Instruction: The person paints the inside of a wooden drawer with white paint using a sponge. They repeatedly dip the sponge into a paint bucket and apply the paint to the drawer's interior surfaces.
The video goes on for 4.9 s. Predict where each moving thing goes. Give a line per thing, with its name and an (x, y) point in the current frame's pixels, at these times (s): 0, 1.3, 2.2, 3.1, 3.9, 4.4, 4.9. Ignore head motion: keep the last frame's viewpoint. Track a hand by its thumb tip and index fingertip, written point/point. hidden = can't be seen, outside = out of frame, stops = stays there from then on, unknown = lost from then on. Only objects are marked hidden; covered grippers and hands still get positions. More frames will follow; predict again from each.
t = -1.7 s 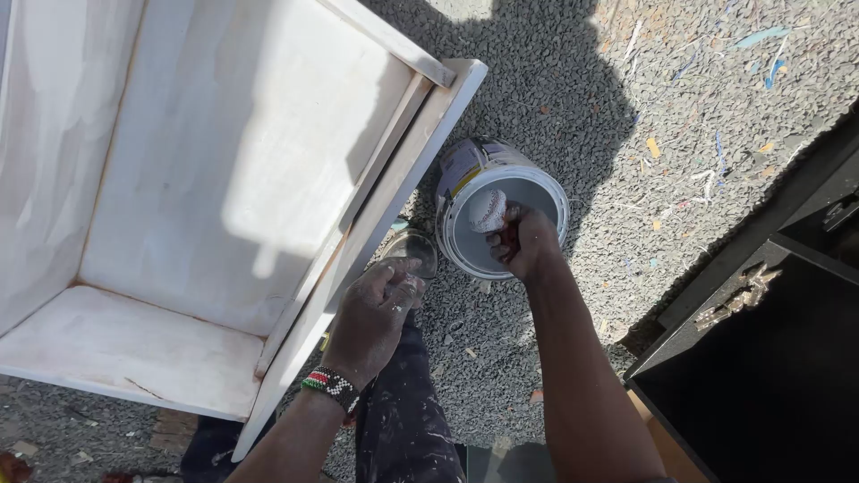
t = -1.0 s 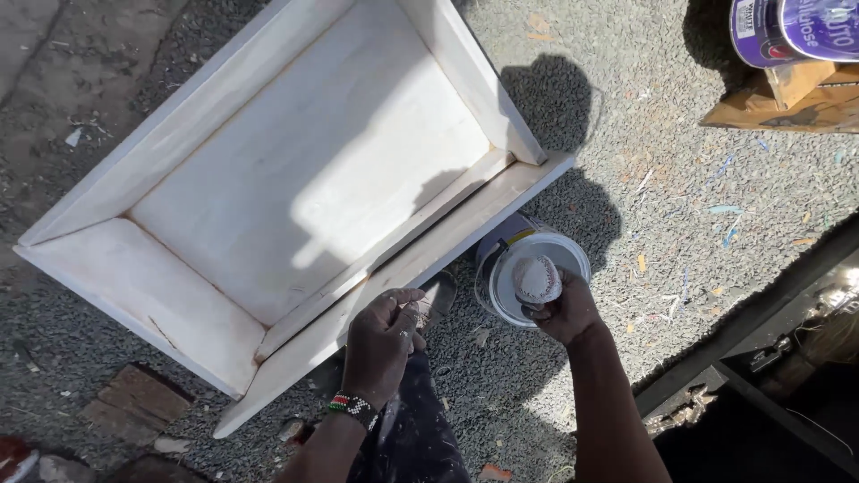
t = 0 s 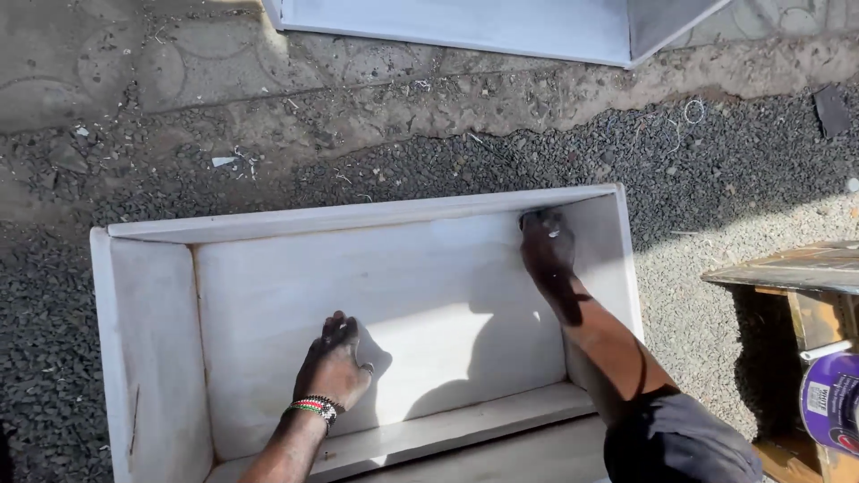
orange cloth-wrapped painting sponge: (533, 220) (536, 219) (474, 228) outside outside outside outside
left hand: (367, 365)/(349, 320) (387, 352)/(364, 316) (369, 359)/(366, 315) outside outside outside (392, 467)/(404, 466)
right hand: (517, 228)/(516, 225) (531, 228)/(534, 233) (476, 224)/(478, 231) outside outside outside outside

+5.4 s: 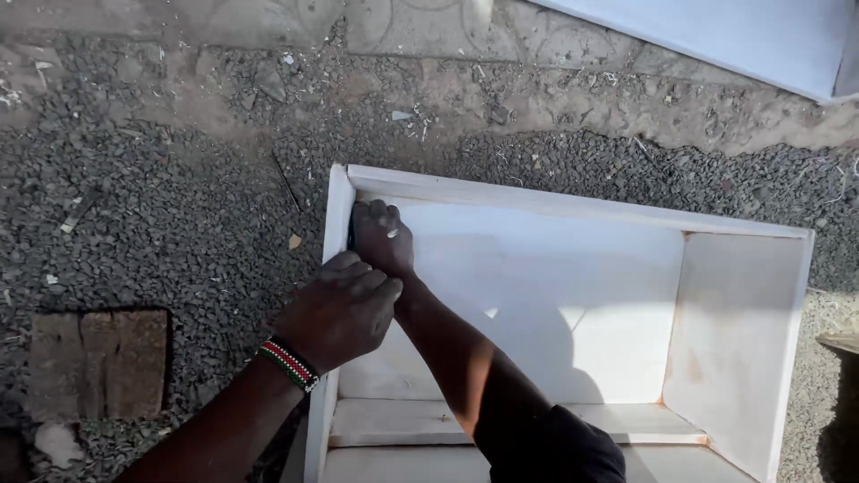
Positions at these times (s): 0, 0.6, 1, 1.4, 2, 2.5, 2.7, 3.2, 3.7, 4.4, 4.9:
orange cloth-wrapped painting sponge: (358, 219) (381, 198) (589, 224) (361, 203) (512, 204) (357, 194) (400, 246) (534, 406) outside outside outside
left hand: (390, 280)/(378, 297) (375, 330)/(370, 343) (382, 334)/(376, 346) (378, 333)/(372, 340) (377, 336)/(370, 344) (374, 339)/(369, 348) (372, 337)/(366, 345) (378, 319)/(384, 332) outside outside outside
right hand: (374, 226)/(376, 208) (394, 221)/(393, 210) (583, 227)/(586, 226) (359, 218)/(355, 195) (497, 216)/(500, 214) (347, 225)/(350, 209) (361, 215)/(369, 196) (367, 318)/(378, 321) outside outside outside

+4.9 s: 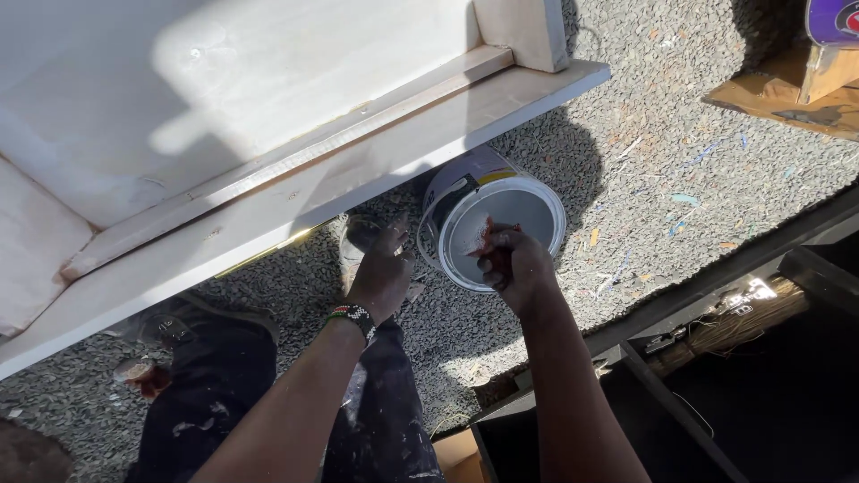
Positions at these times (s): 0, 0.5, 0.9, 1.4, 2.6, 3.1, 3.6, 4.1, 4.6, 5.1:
orange cloth-wrapped painting sponge: (486, 244) (497, 269) (508, 433) outside outside outside outside outside outside outside
open bucket of white paint with white handle: (495, 224) (497, 227) (514, 338) outside outside outside outside outside outside outside
left hand: (411, 247)/(411, 219) (442, 270)/(451, 272) (361, 450)/(397, 434) outside outside outside outside outside outside outside
right hand: (493, 239)/(488, 235) (510, 264)/(504, 260) (534, 414)/(537, 412) outside outside outside outside outside outside outside

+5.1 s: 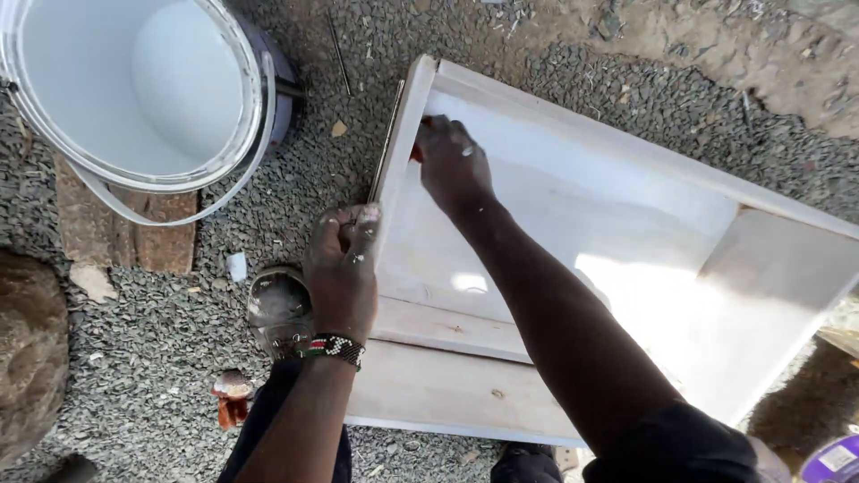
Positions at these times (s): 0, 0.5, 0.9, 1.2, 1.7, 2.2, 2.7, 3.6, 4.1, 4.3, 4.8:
orange cloth-wrapped painting sponge: (423, 138) (429, 120) (432, 111) (465, 112) (407, 170) (430, 103) (610, 171) (488, 216) (217, 74) (221, 67) (202, 84)
left hand: (370, 200)/(365, 207) (383, 205)/(374, 225) (379, 200)/(371, 228) (373, 196)/(367, 224) (363, 200)/(364, 212) (363, 200)/(365, 213) (369, 196)/(359, 201) (309, 334)/(314, 295) (103, 309)/(157, 243) (137, 289)/(188, 240) (170, 282)/(208, 237)
right hand: (423, 164)/(415, 141) (427, 123)/(430, 118) (432, 133)/(425, 108) (449, 131)/(445, 129) (418, 188)/(403, 191) (440, 119)/(427, 108) (606, 172)/(605, 158) (502, 213)/(496, 195) (225, 91)/(221, 47) (233, 80)/(231, 71) (210, 58)/(204, 63)

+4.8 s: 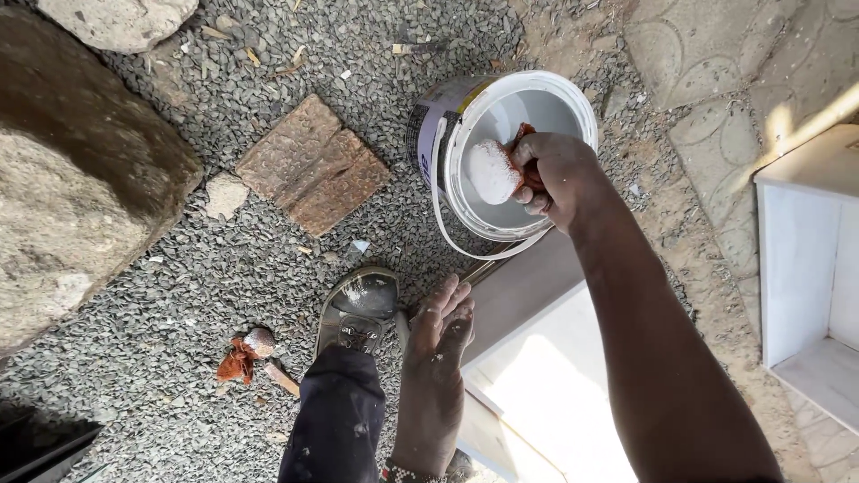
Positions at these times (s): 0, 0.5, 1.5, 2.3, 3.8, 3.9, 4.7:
orange cloth-wrapped painting sponge: (499, 170) (501, 199) (553, 308) (606, 350) (585, 374) (589, 376) (471, 135)
left hand: (464, 319)/(457, 279) (464, 317)/(463, 283) (525, 387)/(531, 391) (528, 375)/(511, 352) (515, 345)/(509, 333) (508, 340)/(504, 324) (432, 265)/(432, 240)
right hand: (519, 164)/(518, 166) (505, 176)/(523, 183) (551, 309)/(551, 305) (599, 347)/(600, 343) (588, 375)/(581, 377) (591, 381)/(599, 381) (478, 158)/(473, 134)

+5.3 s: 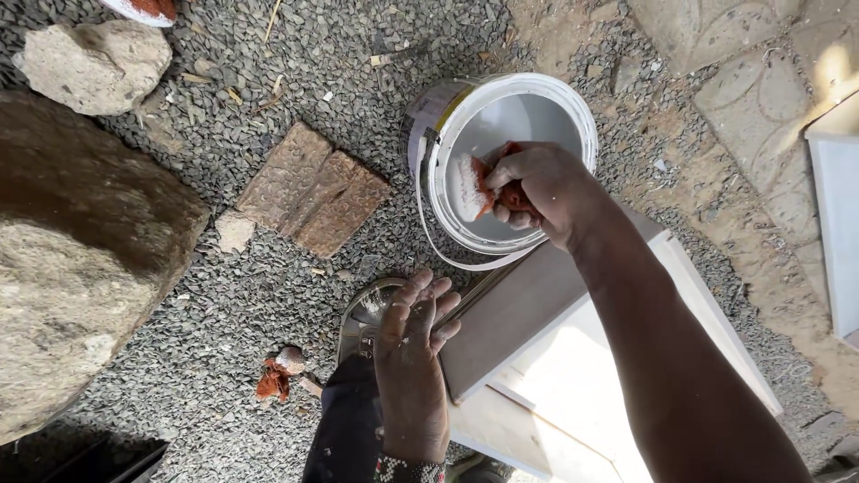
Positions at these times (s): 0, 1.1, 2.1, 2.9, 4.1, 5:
orange cloth-wrapped painting sponge: (478, 186) (663, 380) (680, 357) (684, 357) (587, 337) (636, 392)
left hand: (426, 299)/(433, 274) (616, 433)/(617, 431) (634, 432)/(627, 431) (618, 409)/(617, 404) (591, 404)/(596, 405) (555, 429)/(556, 413)
right hand: (495, 184)/(490, 183) (662, 383)/(659, 380) (671, 363)/(683, 357) (683, 363)/(690, 360) (598, 343)/(603, 334) (657, 404)/(643, 375)

